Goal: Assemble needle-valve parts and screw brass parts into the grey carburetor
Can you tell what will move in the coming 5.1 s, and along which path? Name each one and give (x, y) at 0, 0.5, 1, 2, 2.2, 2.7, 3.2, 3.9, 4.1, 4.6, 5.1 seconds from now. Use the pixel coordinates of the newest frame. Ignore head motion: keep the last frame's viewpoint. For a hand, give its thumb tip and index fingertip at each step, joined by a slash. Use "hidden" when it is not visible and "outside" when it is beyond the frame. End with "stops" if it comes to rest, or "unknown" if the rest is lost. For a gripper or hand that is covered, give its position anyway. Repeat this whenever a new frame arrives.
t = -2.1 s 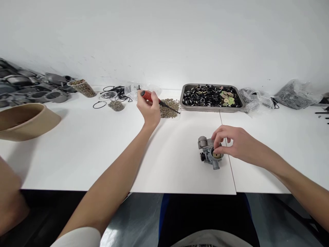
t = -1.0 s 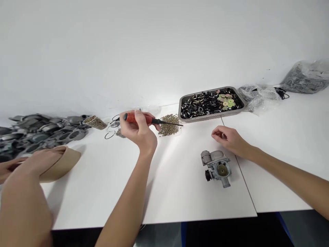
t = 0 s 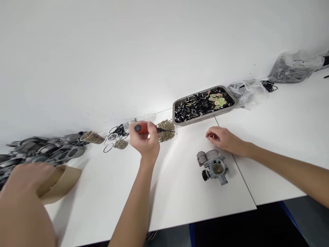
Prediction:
red-handled screwdriver: (153, 130) (156, 129) (170, 132) (177, 135) (176, 135) (178, 133) (165, 129) (160, 126) (151, 125) (133, 109) (159, 109)
small brass screw: hidden hidden (201, 135) (207, 140) (206, 140) (208, 141) (198, 134) (195, 130) (188, 127) (187, 136) (209, 161)
left hand: (150, 122)/(147, 125) (153, 122)/(149, 125) (163, 123)/(160, 128) (171, 126)/(169, 131) (171, 125)/(170, 130) (174, 124)/(170, 127) (151, 116)/(158, 125) (141, 116)/(150, 123) (128, 113)/(142, 122) (103, 84)/(122, 99) (43, 91)/(111, 89)
right hand: (208, 138)/(208, 140) (209, 138)/(208, 140) (206, 141)/(203, 137) (205, 142)/(205, 143) (205, 142)/(204, 142) (206, 142)/(206, 143) (205, 146)/(198, 137) (212, 167)/(193, 153) (224, 180)/(198, 158) (217, 185)/(202, 176) (216, 185)/(202, 175)

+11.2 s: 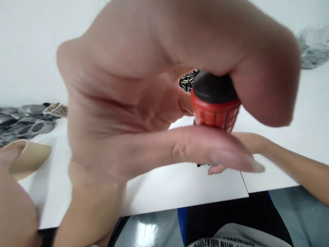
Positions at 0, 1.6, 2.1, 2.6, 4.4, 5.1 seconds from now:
grey carburetor: (207, 165) (209, 156) (207, 164) (211, 159) stops

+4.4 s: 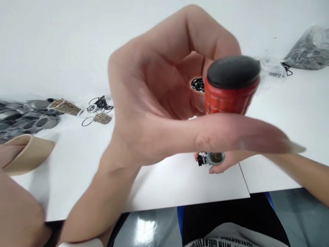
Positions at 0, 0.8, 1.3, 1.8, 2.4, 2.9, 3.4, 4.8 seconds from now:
red-handled screwdriver: hidden hidden hidden (235, 96) (229, 99) (229, 96) (222, 95) hidden

